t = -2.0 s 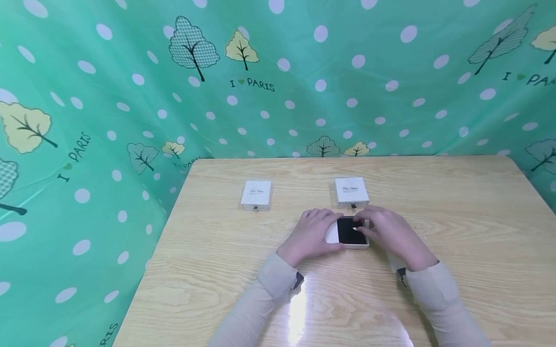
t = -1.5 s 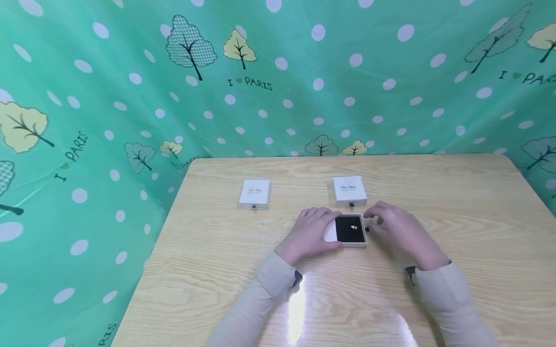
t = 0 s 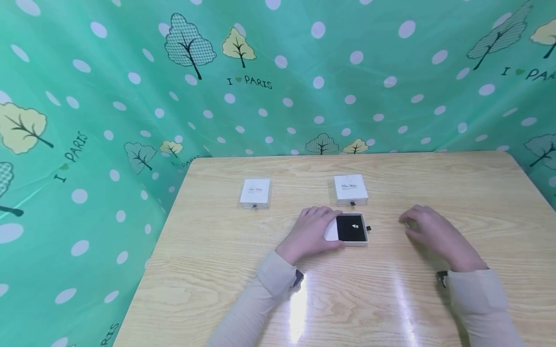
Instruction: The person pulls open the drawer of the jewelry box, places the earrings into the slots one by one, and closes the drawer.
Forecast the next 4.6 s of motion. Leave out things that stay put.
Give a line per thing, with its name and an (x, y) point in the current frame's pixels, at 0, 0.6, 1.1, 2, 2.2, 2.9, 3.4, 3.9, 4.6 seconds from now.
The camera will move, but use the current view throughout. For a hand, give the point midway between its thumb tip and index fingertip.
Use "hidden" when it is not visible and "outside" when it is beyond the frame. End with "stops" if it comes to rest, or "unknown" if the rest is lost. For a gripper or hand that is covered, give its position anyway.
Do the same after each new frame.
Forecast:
small earring: hidden hidden (398, 221) (395, 225) (394, 221) (389, 221) (381, 215) (368, 219) (349, 222)
right hand: (402, 228) (401, 228) (399, 228) (397, 226) (395, 221) (391, 222) (383, 218) (368, 222) (349, 225)

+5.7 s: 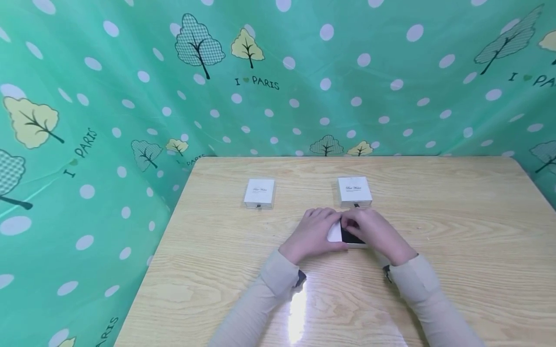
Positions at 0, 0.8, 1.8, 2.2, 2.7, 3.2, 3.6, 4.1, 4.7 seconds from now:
right hand: (343, 230) (343, 230) (373, 225) (371, 229) (366, 230) (362, 230) (357, 229) (348, 230) (341, 231)

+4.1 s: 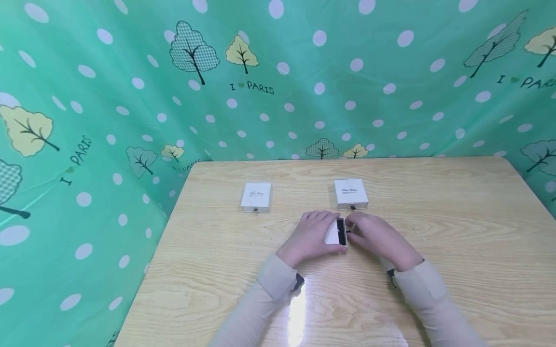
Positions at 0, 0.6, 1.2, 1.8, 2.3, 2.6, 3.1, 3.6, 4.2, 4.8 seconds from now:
white drawer jewelry box: (334, 233) (330, 232) (331, 232) (331, 230) (328, 231) (324, 231) (324, 232) (323, 228) (321, 214) (317, 207)
left hand: (341, 232) (341, 233) (342, 232) (340, 227) (330, 227) (319, 233) (321, 234) (319, 232) (314, 218) (307, 211)
right hand: (345, 232) (338, 233) (338, 231) (337, 223) (333, 220) (329, 219) (328, 221) (329, 221) (328, 216) (322, 210)

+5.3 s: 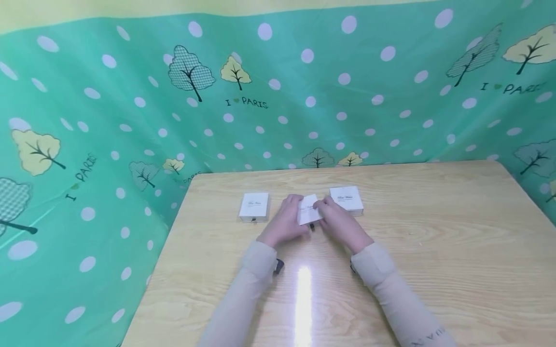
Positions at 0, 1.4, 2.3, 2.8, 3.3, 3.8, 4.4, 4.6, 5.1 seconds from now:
white drawer jewelry box: (254, 206) (254, 206) (257, 206) (258, 205) (258, 208) (256, 213) (257, 222) (261, 227) (274, 238)
left hand: (303, 214) (285, 204) (253, 194) (251, 197) (251, 199) (249, 204) (248, 213) (252, 218) (263, 229)
right hand: (315, 213) (302, 212) (268, 212) (260, 214) (259, 216) (261, 219) (266, 224) (270, 230) (282, 240)

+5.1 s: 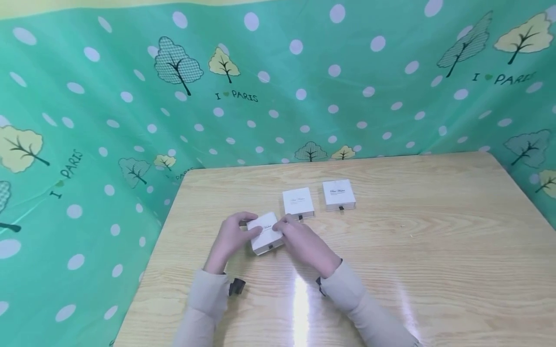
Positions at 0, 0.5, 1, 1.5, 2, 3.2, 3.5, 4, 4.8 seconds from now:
white drawer jewelry box: (265, 233) (276, 239) (289, 240) (299, 241) (301, 242) (303, 241) stops
left hand: (255, 224) (264, 231) (275, 237) (285, 241) (285, 241) (306, 241) stops
right hand: (274, 235) (287, 239) (299, 236) (309, 232) (315, 229) (316, 239) (315, 238) (316, 241) (320, 240)

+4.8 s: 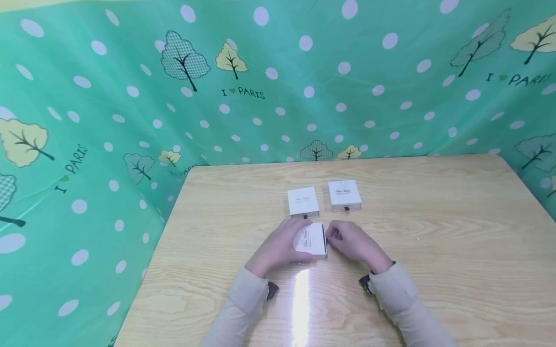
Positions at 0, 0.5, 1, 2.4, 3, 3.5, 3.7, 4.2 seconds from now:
white drawer jewelry box: (310, 240) (311, 240) (314, 240) (321, 239) (322, 239) stops
left hand: (311, 242) (311, 241) (311, 242) (310, 241) (314, 242) (321, 240) stops
right hand: (326, 241) (329, 239) (336, 240) (350, 241) (355, 233) (385, 225) (395, 224) (408, 223)

